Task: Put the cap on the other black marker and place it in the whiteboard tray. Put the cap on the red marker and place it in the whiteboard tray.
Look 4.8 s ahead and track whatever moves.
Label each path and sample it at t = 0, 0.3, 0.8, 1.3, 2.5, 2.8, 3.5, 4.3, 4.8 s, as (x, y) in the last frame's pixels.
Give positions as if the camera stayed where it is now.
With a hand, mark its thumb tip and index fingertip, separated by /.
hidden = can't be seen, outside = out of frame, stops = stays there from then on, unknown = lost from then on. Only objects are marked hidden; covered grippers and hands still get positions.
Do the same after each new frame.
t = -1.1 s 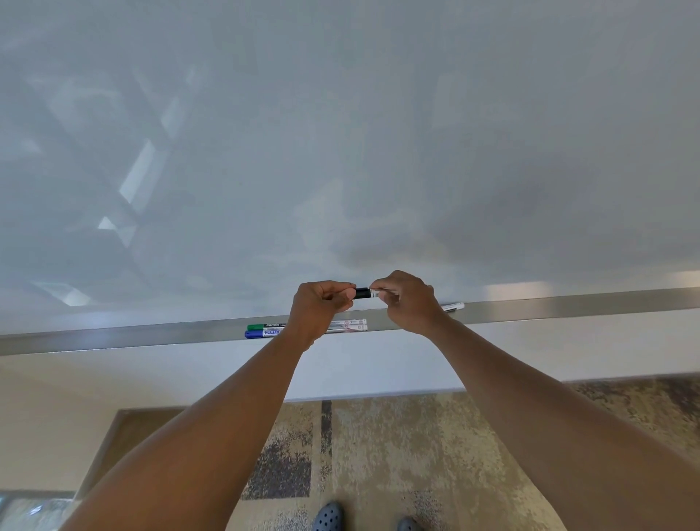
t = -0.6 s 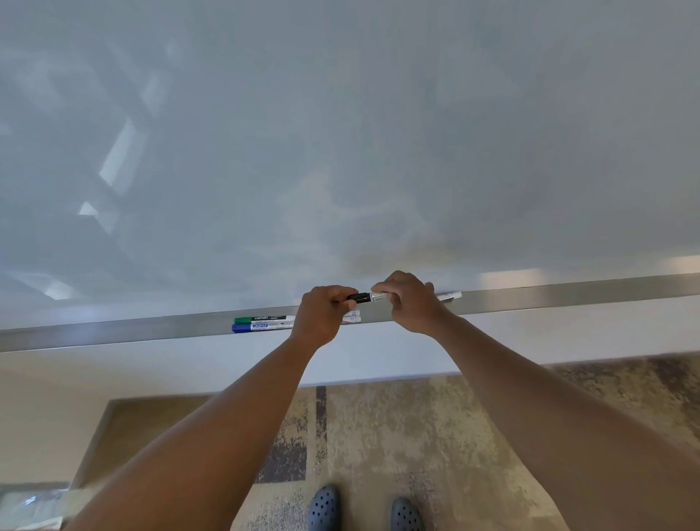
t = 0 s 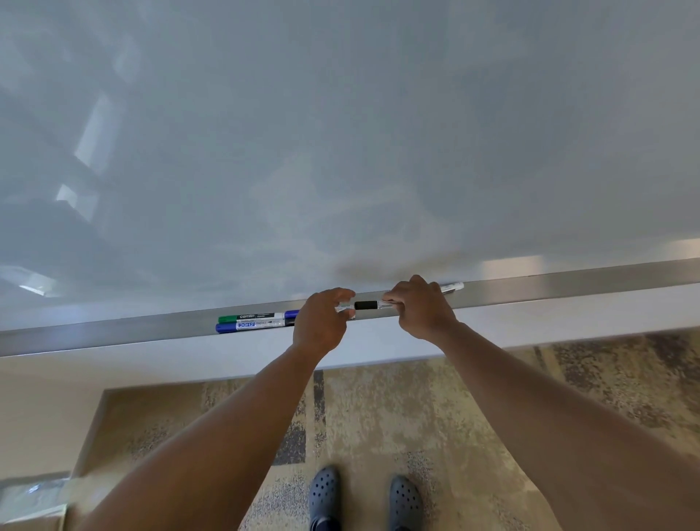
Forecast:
red whiteboard marker: (440, 290) (440, 290) (440, 290) (440, 290) (466, 295) (471, 296) (471, 296) (454, 293) (418, 285)
red marker cap: hidden hidden hidden hidden hidden hidden hidden (397, 301) (358, 290)
left hand: (350, 308)/(353, 293) (345, 316)/(345, 291) (343, 321)/(339, 293) (343, 322)/(340, 299) (402, 301)/(414, 295) (405, 304)/(417, 300) (404, 301)/(418, 296) (389, 307)/(402, 285) (350, 292)/(359, 286)
right hand: (402, 304)/(383, 299) (413, 313)/(394, 310) (409, 316)/(385, 305) (397, 319)/(382, 306) (448, 296)/(450, 294) (450, 297)/(454, 293) (452, 298)/(453, 291) (447, 304)/(432, 285) (410, 292)/(391, 280)

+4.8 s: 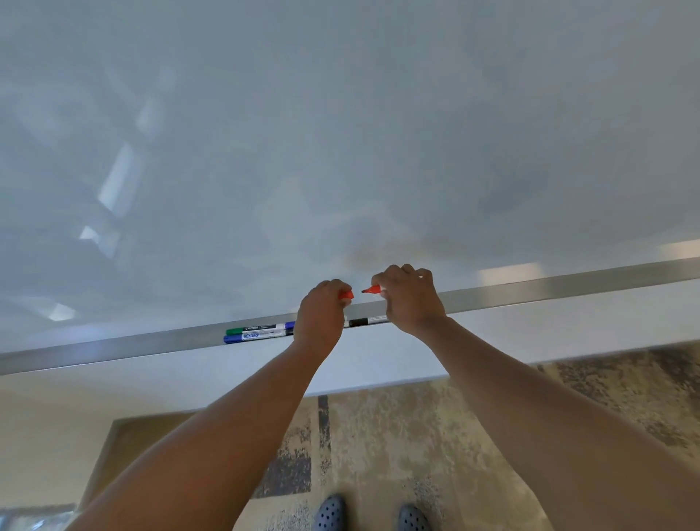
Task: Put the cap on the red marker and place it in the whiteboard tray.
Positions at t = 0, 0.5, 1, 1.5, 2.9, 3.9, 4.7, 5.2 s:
red whiteboard marker: (398, 288) (366, 275) (349, 267) (340, 253) (358, 281) (374, 309) stops
red marker cap: (347, 294) (325, 283) (317, 268) (306, 255) (331, 286) (355, 313) stops
left hand: (339, 297)/(347, 292) (321, 284)/(326, 278) (305, 266)/(311, 260) (289, 247)/(294, 247) (323, 289)/(323, 278) (336, 318)/(337, 297) (337, 329)/(334, 307) (337, 328)/(333, 306)
right hand: (391, 295)/(375, 286) (358, 283)/(342, 275) (331, 272)/(325, 266) (319, 255)/(322, 257) (363, 280)/(346, 279) (385, 309)/(366, 306) (388, 315)/(365, 306) (381, 318)/(367, 307)

